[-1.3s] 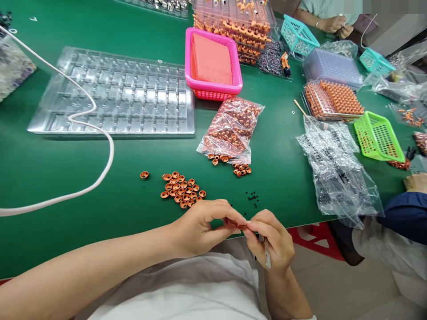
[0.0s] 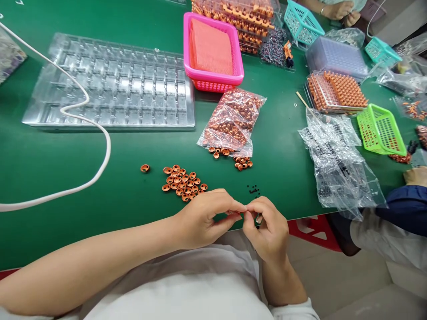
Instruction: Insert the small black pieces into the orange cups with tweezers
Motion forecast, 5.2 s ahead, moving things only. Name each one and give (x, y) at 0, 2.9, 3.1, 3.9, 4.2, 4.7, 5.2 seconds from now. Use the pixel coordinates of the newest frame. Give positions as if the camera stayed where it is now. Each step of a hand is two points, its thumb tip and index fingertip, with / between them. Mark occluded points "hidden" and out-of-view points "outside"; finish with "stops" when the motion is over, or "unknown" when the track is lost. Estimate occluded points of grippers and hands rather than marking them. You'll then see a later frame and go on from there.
metal tweezers: (258, 220) (256, 245) (258, 246) (267, 249) (261, 243) (262, 235) (262, 234)
orange cup: (244, 211) (239, 220) (240, 221) (241, 215) stops
left hand: (239, 215)/(249, 214) (235, 220)/(243, 226) (237, 222)/(244, 227) (244, 219)/(245, 218) (251, 215)/(239, 219) (249, 209)/(233, 220) (249, 208)/(232, 220)
right hand: (248, 211)/(244, 213) (254, 243)/(238, 233) unknown

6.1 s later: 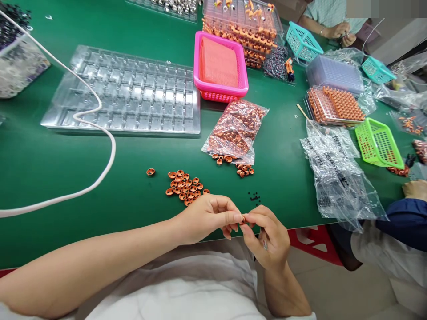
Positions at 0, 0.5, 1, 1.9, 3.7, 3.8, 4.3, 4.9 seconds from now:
metal tweezers: (264, 239) (257, 255) (267, 263) (264, 261) (289, 240) (279, 259) (262, 252) (260, 257)
orange cup: (243, 220) (242, 223) (243, 225) (243, 226) (241, 219) (241, 220) (242, 232) (242, 236)
left hand: (251, 219)/(240, 224) (242, 230)/(248, 224) (242, 230)/(247, 226) (245, 230)/(245, 226) (242, 224)/(244, 220) (241, 225)/(245, 221) (241, 236)/(250, 235) (241, 236)/(251, 239)
right hand: (244, 222)/(245, 221) (246, 230)/(241, 231) (253, 230)/(251, 231) (249, 229)/(248, 230) (278, 234)/(264, 220) (264, 235)/(257, 226) (256, 246)/(242, 241) (255, 259)/(239, 249)

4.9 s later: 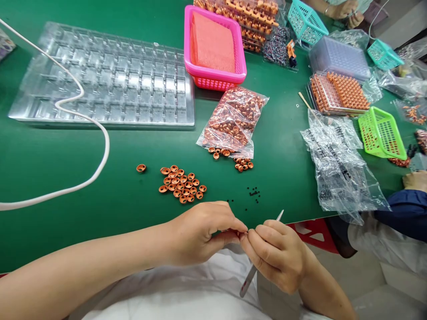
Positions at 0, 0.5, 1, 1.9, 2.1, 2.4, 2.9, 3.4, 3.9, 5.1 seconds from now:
metal tweezers: (260, 256) (261, 259) (259, 260) (258, 263) (257, 262) (254, 254) (266, 257) (284, 253) (273, 238) (257, 234)
orange cup: (241, 235) (242, 235) (242, 235) (242, 234) (241, 235) (239, 232) (240, 219) (241, 221) (244, 225) (236, 213)
left hand: (240, 235)/(251, 238) (239, 236)/(249, 240) (240, 235)/(250, 238) (239, 234)/(251, 237) (238, 233)/(248, 237) (238, 230)/(248, 235) (239, 224)/(242, 222) (245, 231)/(240, 220) (237, 226)/(249, 230) (234, 214)/(237, 215)
right hand: (256, 259)/(239, 247) (249, 269)/(240, 255) (249, 261)/(239, 249) (257, 255)/(238, 245) (253, 257)/(239, 246) (247, 245)/(237, 241) (255, 232)/(245, 233) (265, 226)/(265, 231) (250, 224)/(247, 225) (241, 218)/(239, 216)

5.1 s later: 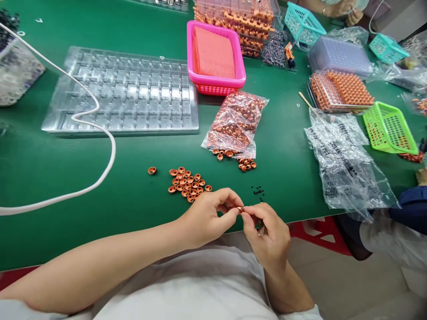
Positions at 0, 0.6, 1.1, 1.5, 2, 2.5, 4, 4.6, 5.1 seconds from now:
metal tweezers: (261, 229) (265, 210) (279, 223) (304, 217) (286, 226) (285, 227) (287, 224) (287, 227) (286, 230)
orange cup: (240, 210) (240, 203) (236, 195) (237, 200) (238, 204) (238, 204) (239, 208) stops
left hand: (238, 211)/(241, 212) (238, 206)/(243, 205) (234, 198)/(240, 195) (235, 202)/(242, 200) (237, 207)/(243, 205) (237, 207)/(242, 206) (237, 209)/(244, 209) stops
right hand: (245, 215)/(243, 213) (256, 211)/(257, 192) (289, 218)/(278, 194) (290, 217)/(279, 203) (256, 216)/(254, 208) (255, 216)/(255, 208) (258, 215)/(257, 211) (256, 218)/(257, 211) (254, 218)/(256, 211)

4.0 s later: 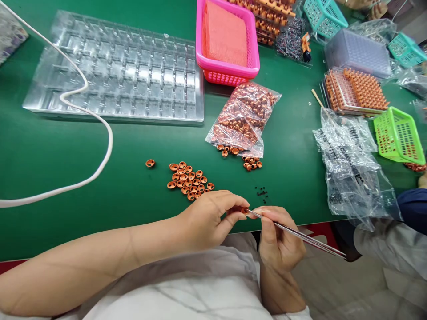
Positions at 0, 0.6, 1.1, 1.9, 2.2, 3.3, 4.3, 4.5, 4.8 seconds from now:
metal tweezers: (296, 233) (295, 236) (294, 239) (293, 247) (300, 248) (308, 218) (292, 222) (303, 231) (271, 267)
orange cup: (244, 211) (244, 211) (243, 211) (244, 211) (246, 213) (248, 215) (250, 219) (250, 219) (250, 225)
left hand: (242, 212)/(249, 212) (242, 212)/(249, 214) (241, 213)/(248, 213) (241, 212)/(249, 214) (242, 212)/(250, 214) (247, 218)/(253, 215) (249, 221)/(256, 217) (250, 222)/(257, 218) (250, 227)/(257, 225)
right hand: (263, 220)/(263, 216) (261, 222)/(264, 216) (258, 222)/(262, 217) (259, 226)/(264, 221) (268, 229)/(271, 224) (293, 221)/(339, 204) (281, 225)/(327, 209) (281, 224)/(278, 221) (256, 233)/(254, 232)

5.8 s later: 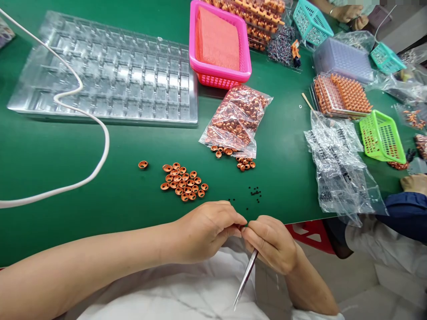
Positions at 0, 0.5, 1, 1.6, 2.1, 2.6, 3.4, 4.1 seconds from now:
metal tweezers: (250, 268) (253, 250) (264, 228) (275, 208) (310, 226) (306, 227) (288, 202) (281, 202)
orange cup: hidden hidden hidden hidden hidden (216, 153) (234, 190) (232, 189)
left hand: (240, 228)/(248, 231) (241, 223)/(246, 224) (243, 228)/(249, 224) (208, 178)/(211, 181) (211, 164)/(208, 161) (217, 156)/(213, 157) (233, 192)/(238, 190) (232, 191)/(236, 190)
right hand: (251, 241)/(236, 236) (246, 229)/(242, 232) (266, 220)/(267, 208) (267, 214)/(271, 200) (298, 219)/(299, 205) (298, 228)/(287, 214) (270, 199)/(270, 194) (263, 196)/(264, 193)

